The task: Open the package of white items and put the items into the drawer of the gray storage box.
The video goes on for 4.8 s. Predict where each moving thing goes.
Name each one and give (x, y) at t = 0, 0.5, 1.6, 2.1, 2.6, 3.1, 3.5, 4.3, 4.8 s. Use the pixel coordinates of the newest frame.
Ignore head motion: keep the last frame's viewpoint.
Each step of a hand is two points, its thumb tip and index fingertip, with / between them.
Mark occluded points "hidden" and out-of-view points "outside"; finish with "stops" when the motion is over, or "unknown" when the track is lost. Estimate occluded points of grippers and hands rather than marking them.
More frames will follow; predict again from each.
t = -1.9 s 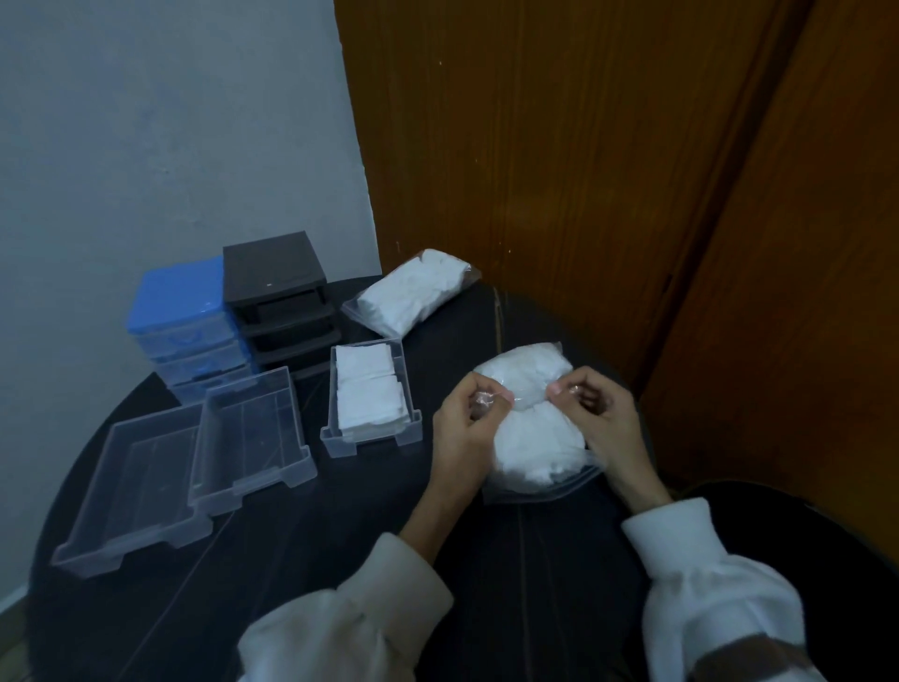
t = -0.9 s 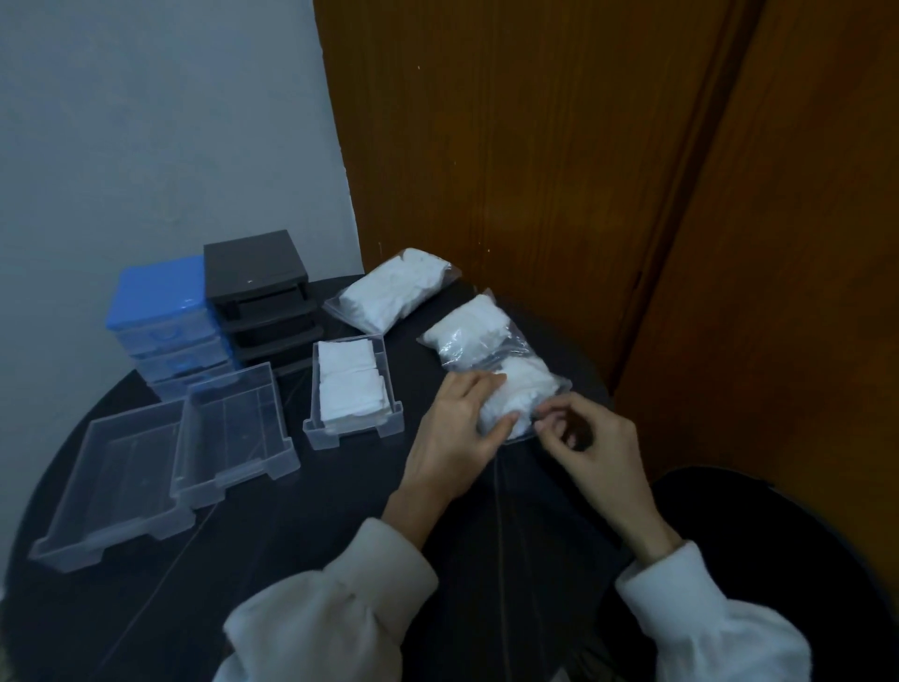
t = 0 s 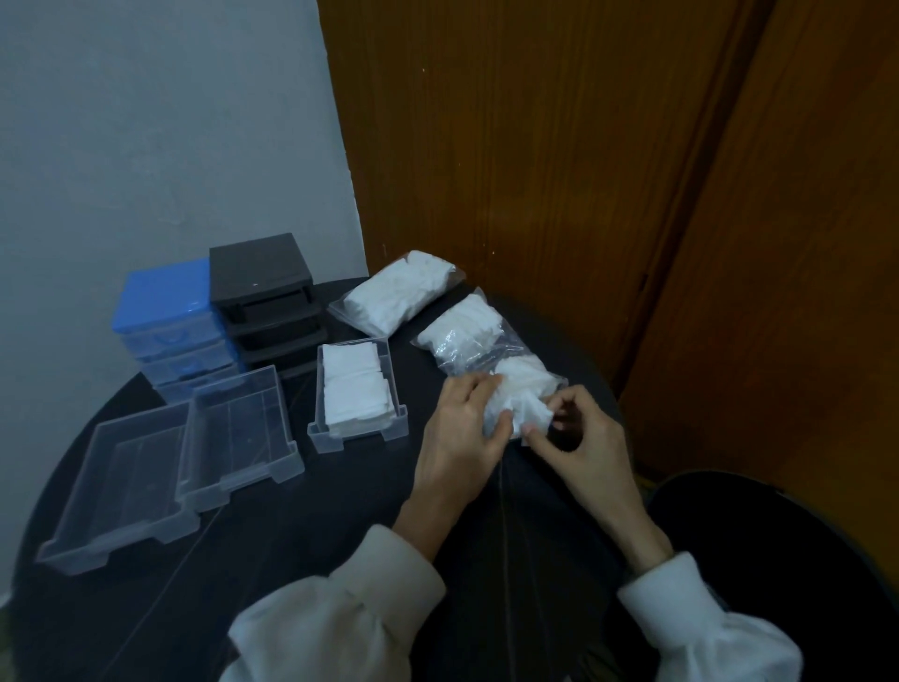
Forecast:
clear plastic drawer: (237, 436) (237, 436) (238, 435) (282, 521) (316, 517) (315, 520) (323, 535) (372, 503) (372, 503)
stack of white pads: (531, 412) (537, 420) (391, 446) (305, 505) (267, 572) (280, 594) (315, 593) (406, 519) (406, 519)
left hand: (511, 404)/(499, 366) (515, 406)/(498, 374) (267, 480)/(259, 452) (241, 502)/(255, 472) (258, 508)/(241, 454) (260, 507)/(244, 462) (250, 497)/(253, 494) (317, 454)/(329, 443) (507, 400)/(506, 359)
right hand: (525, 422)/(542, 412) (545, 425)/(542, 415) (431, 408)/(423, 396) (371, 451)/(356, 441) (331, 499)/(310, 498) (334, 515)/(295, 504) (354, 511)/(318, 524) (486, 424)/(475, 418) (515, 409)/(518, 399)

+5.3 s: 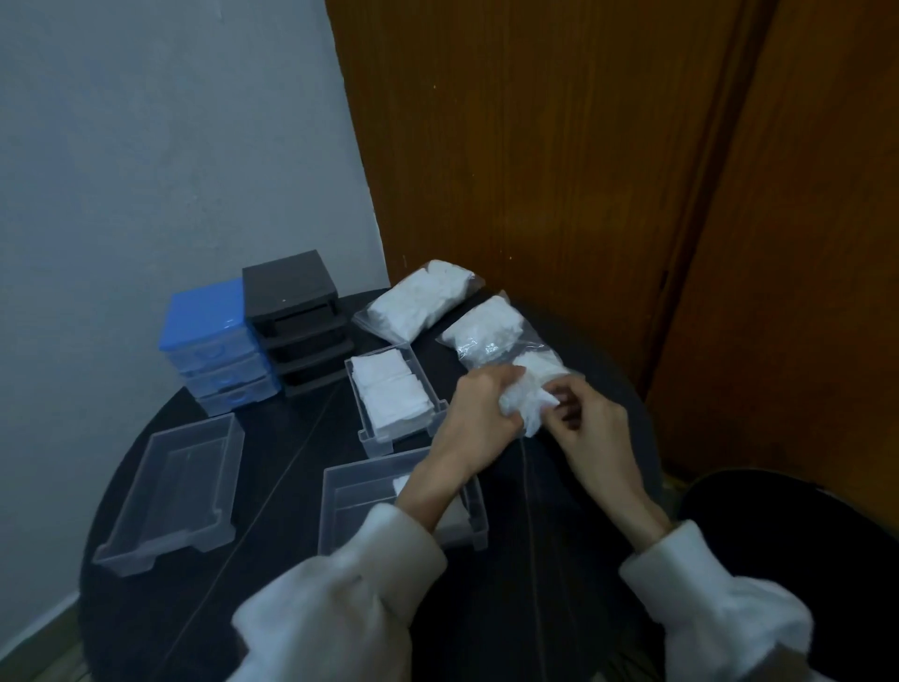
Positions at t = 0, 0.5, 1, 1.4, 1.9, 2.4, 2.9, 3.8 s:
stack of white pads: (535, 404) (531, 402) (549, 413) (567, 419) (566, 414) (532, 408) (509, 404) (458, 435)
left hand: (516, 406)/(521, 364) (511, 402)/(517, 362) (517, 394)/(520, 376) (524, 400)/(527, 364) (532, 405)/(543, 369) (503, 390)/(503, 393) (482, 387)/(478, 387) (404, 415)/(423, 409)
right hand: (541, 407)/(538, 393) (538, 401)/(530, 391) (560, 409)/(552, 398) (585, 413)/(577, 413) (583, 399)/(571, 397) (564, 397)/(558, 394) (534, 407)/(532, 393) (475, 413)/(476, 406)

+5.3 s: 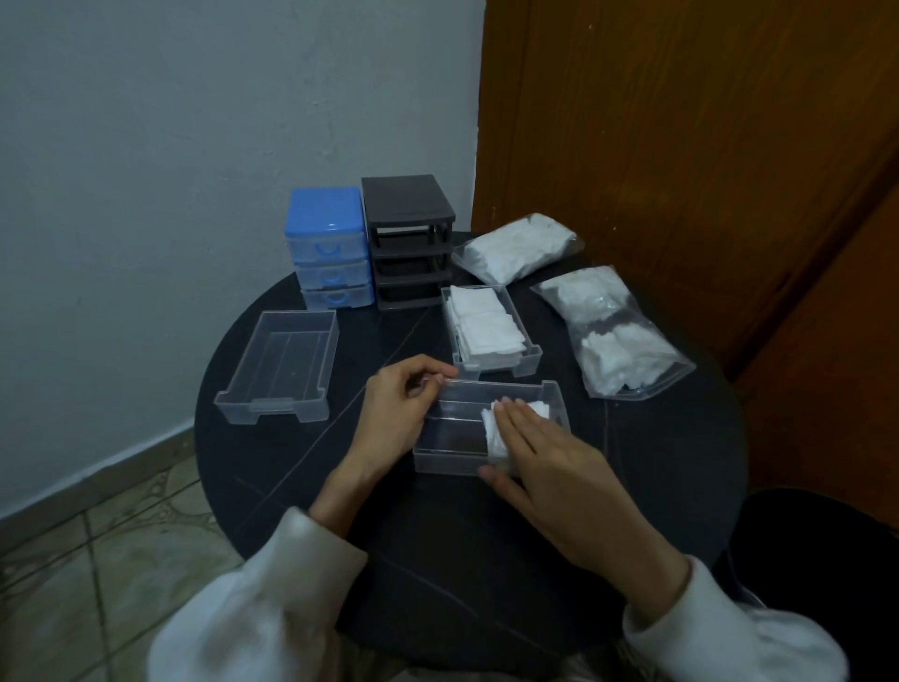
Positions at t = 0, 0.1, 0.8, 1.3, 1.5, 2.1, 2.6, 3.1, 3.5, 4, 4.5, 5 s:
stack of white pads: (511, 426) (510, 427) (532, 426) stops
stack of white pads: hidden hidden hidden hidden (643, 368) (685, 378) (539, 370) (458, 424) (450, 432) (462, 430) (475, 428) (475, 428)
left hand: (439, 373)/(458, 371) (440, 373)/(458, 371) (594, 344)/(611, 324) (617, 368)/(627, 335) (616, 370)/(624, 336) (615, 367)/(625, 329) (446, 361)/(465, 347) (425, 388)/(441, 372) (424, 387)/(441, 374) (517, 366)/(538, 354) (612, 375)/(612, 337) (608, 362)/(615, 337)
right hand: (482, 454)/(503, 423) (482, 464)/(503, 423) (649, 401)/(642, 380) (620, 374)/(625, 366) (632, 375)/(632, 377) (681, 377)/(677, 380) (540, 359)/(549, 340) (451, 403)/(443, 396) (460, 402)/(437, 407) (602, 374)/(590, 374) (629, 396)/(618, 367) (614, 371)/(619, 353)

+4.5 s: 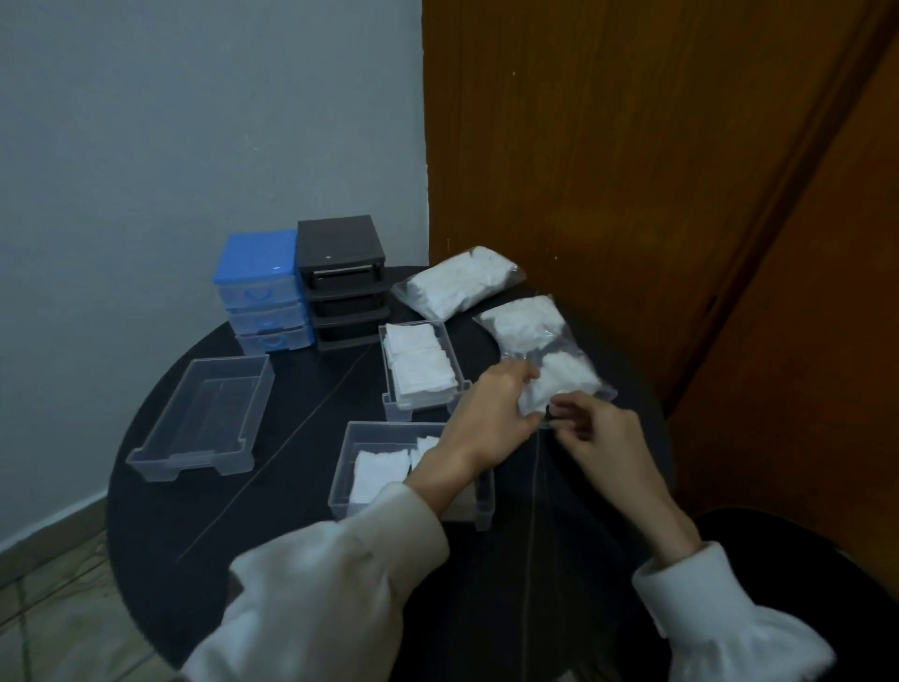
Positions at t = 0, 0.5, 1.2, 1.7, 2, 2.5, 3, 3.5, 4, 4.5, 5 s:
stack of white pads: hidden (549, 398) (552, 396) (563, 405) (505, 402) (357, 467) (346, 477) (343, 478) (346, 480) (380, 470) (380, 470)
left hand: (539, 408)/(539, 369) (535, 394)/(541, 369) (525, 386)/(535, 366) (524, 392)/(530, 364) (433, 389)/(453, 372) (350, 421)/(366, 398) (349, 423)/(371, 414) (347, 421)/(371, 413) (350, 425)/(374, 410) (483, 367)/(507, 353) (551, 392)/(568, 359)
right hand: (559, 427)/(548, 399) (542, 403)/(546, 385) (556, 404)/(560, 394) (581, 391)/(571, 378) (522, 376)/(529, 361) (373, 430)/(368, 427) (359, 450)/(353, 441) (372, 510)/(337, 459) (376, 498)/(340, 454) (554, 429)/(536, 416) (587, 424)/(588, 391)

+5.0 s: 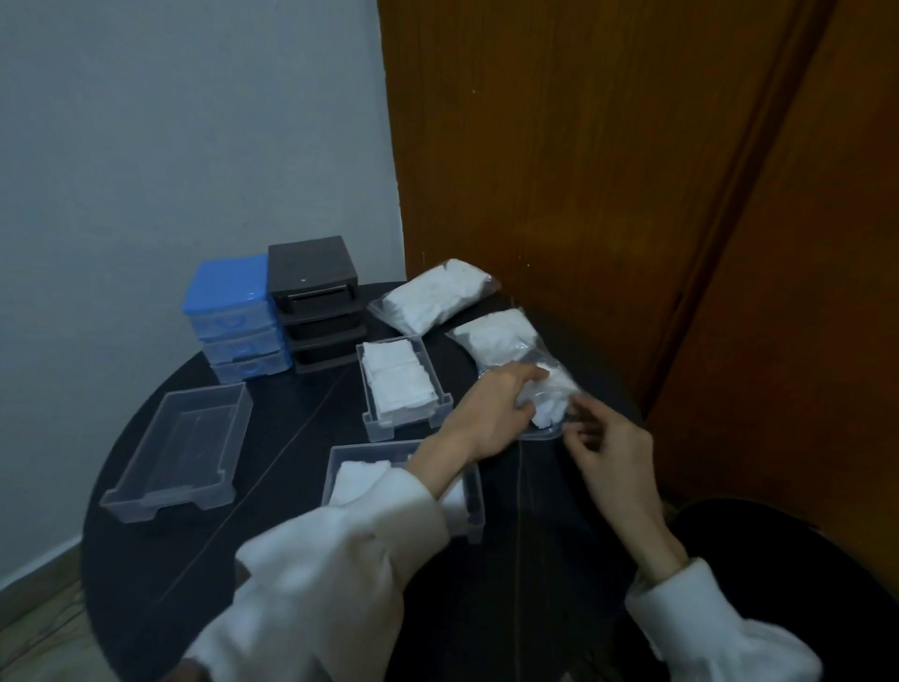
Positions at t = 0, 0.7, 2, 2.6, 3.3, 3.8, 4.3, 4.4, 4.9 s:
stack of white pads: hidden hidden hidden (530, 427) (544, 417) (518, 426) (435, 470) stops
left hand: (530, 399)/(543, 365) (527, 394)/(543, 366) (517, 396)/(535, 369) (513, 402)/(534, 371) (513, 398)/(534, 370) (436, 406)/(458, 385) (345, 451)/(362, 420) (344, 454)/(362, 423) (342, 455)/(365, 428)
right hand: (566, 428)/(565, 395) (556, 407)/(558, 407) (526, 442)/(529, 421) (529, 445)/(532, 419) (561, 419)/(556, 409) (526, 396)/(522, 383) (427, 440)/(419, 437) (428, 444)/(419, 442) (429, 429)/(418, 425)

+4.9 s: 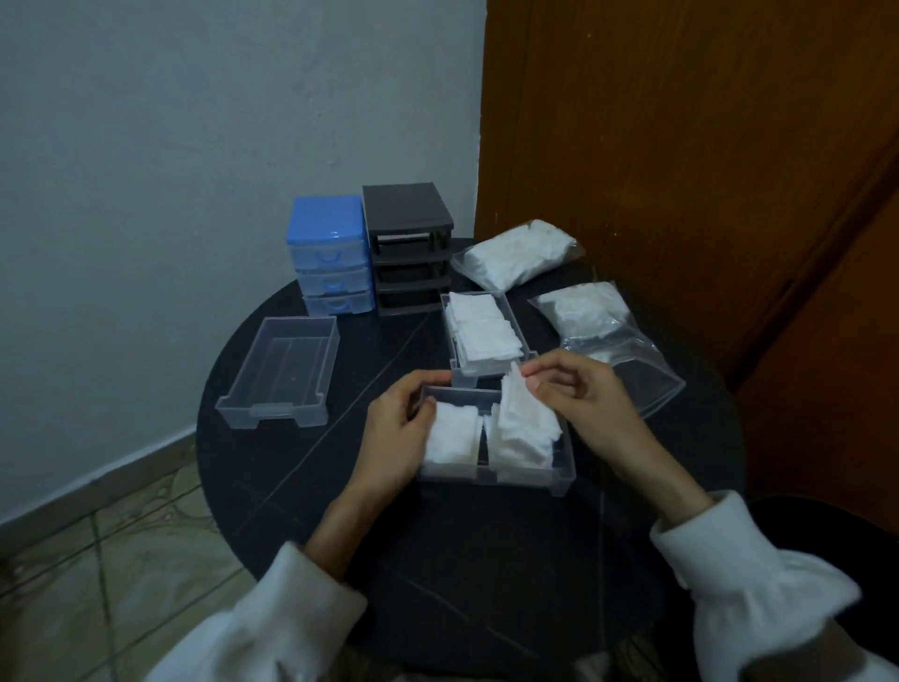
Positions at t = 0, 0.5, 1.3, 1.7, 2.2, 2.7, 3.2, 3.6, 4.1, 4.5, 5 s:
stack of white pads: (525, 418) (522, 430) (512, 435) (515, 434) (533, 437) stops
left hand: (433, 395)/(459, 372) (430, 396)/(457, 372) (429, 398)/(456, 376) (434, 391)/(461, 365) (586, 363)/(593, 330) (602, 368)/(608, 345) (602, 366)/(608, 348) (605, 365)/(609, 346) (602, 367)/(611, 347) (616, 380)/(615, 353) (583, 396)/(607, 361)
right hand: (524, 381)/(517, 375) (519, 391)/(509, 391) (504, 467)/(505, 428) (512, 428)/(496, 382) (623, 417)/(624, 379) (616, 400)/(606, 380) (637, 407)/(638, 377) (616, 416)/(614, 378) (623, 407)/(620, 393) (618, 413)/(617, 396) (651, 409)/(655, 380)

